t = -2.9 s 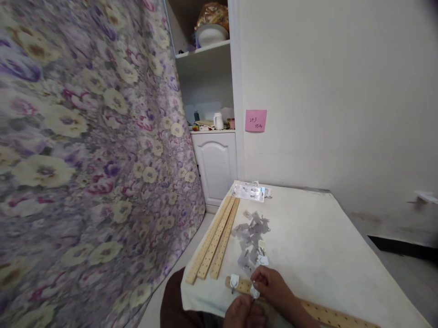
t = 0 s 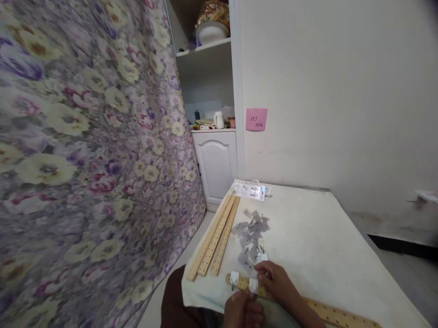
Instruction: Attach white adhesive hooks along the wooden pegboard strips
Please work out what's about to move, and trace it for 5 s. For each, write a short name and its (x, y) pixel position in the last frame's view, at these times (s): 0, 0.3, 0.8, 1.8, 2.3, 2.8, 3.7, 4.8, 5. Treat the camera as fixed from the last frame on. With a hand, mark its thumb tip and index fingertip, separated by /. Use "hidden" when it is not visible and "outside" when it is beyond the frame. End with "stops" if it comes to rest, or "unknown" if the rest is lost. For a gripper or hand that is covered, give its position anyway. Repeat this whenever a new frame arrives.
wooden pegboard strip: (304, 304) (304, 304) (302, 303) (287, 296) stops
white adhesive hook: (253, 286) (253, 286) (253, 285) (246, 277) (246, 277) (246, 277) (246, 277) (250, 278) (250, 278)
white adhesive hook: (263, 258) (263, 258) (263, 258) (263, 258) (265, 258) (265, 255) (278, 256) (278, 251) (278, 251)
right hand: (263, 277)/(256, 270) (270, 277)/(263, 273) (282, 301)/(275, 291) (275, 282)/(272, 277) (271, 265)/(265, 257) (269, 255)/(265, 258) (285, 262)/(276, 254) (258, 277)/(254, 276) (258, 277)/(254, 276)

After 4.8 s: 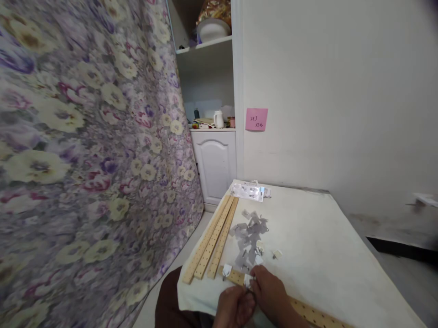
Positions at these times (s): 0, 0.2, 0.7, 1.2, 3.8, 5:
white adhesive hook: (277, 254) (277, 254) (277, 254) (277, 254) (290, 270) (286, 302)
left hand: (247, 285)/(248, 289) (247, 285)/(248, 290) (247, 286)/(248, 290) (247, 286)/(247, 290) (281, 294)/(277, 293) unknown
right hand: (257, 281)/(253, 280) (256, 281)/(252, 280) (256, 282)/(252, 279) (255, 284)/(247, 281) (295, 280)/(285, 269) (292, 312)/(282, 297)

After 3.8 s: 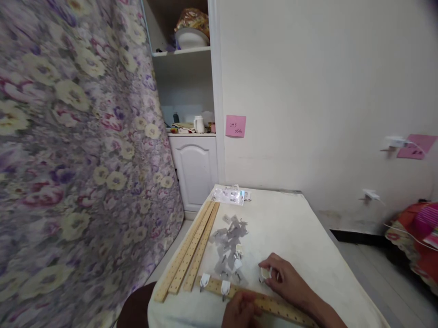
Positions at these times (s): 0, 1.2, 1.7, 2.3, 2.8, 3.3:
white adhesive hook: (265, 272) (262, 305) (249, 299) (247, 297) stops
right hand: (270, 282)/(261, 272) (267, 314)/(258, 301) (260, 303)/(250, 298) (259, 304)/(249, 299) (258, 305)/(249, 304) (257, 310)/(248, 305)

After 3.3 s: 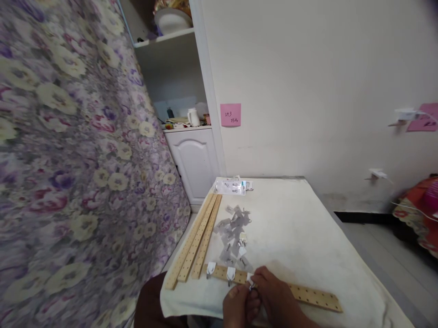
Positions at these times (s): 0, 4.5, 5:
white adhesive hook: hidden (260, 243) (269, 257)
right hand: (260, 292)/(251, 288) (261, 238)/(260, 241) (271, 252)/(270, 256)

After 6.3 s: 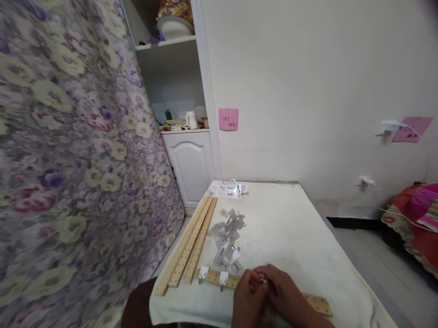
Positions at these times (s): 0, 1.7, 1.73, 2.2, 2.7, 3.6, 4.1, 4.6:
white adhesive hook: (262, 278) (265, 288) stops
left hand: (267, 284)/(262, 286) (264, 291)/(268, 302) (265, 291)/(268, 302) (268, 293)/(266, 301) (267, 292)/(264, 301) (266, 289)/(267, 305) (265, 288)/(266, 304) (268, 291)/(265, 304)
right hand: (268, 289)/(253, 275) (273, 287)/(266, 284) (273, 287)/(267, 284) (274, 286)/(268, 287) (272, 283)/(268, 288) (271, 284)/(267, 287) (276, 274)/(269, 274) (273, 300)/(260, 290)

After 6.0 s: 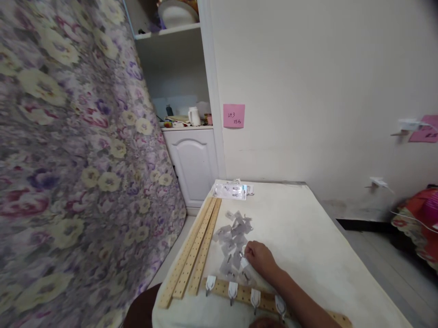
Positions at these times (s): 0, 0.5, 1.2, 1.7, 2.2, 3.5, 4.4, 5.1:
white adhesive hook: (245, 251) (271, 260) (299, 299) (297, 297) (300, 308) (294, 312) (311, 316) (311, 311)
right hand: (250, 254)/(247, 256) (276, 265)/(275, 268) (309, 307)/(307, 311) (303, 309)/(301, 309) (303, 297)/(296, 297) (296, 303)/(298, 309) (310, 307)/(309, 308) (315, 300)/(310, 304)

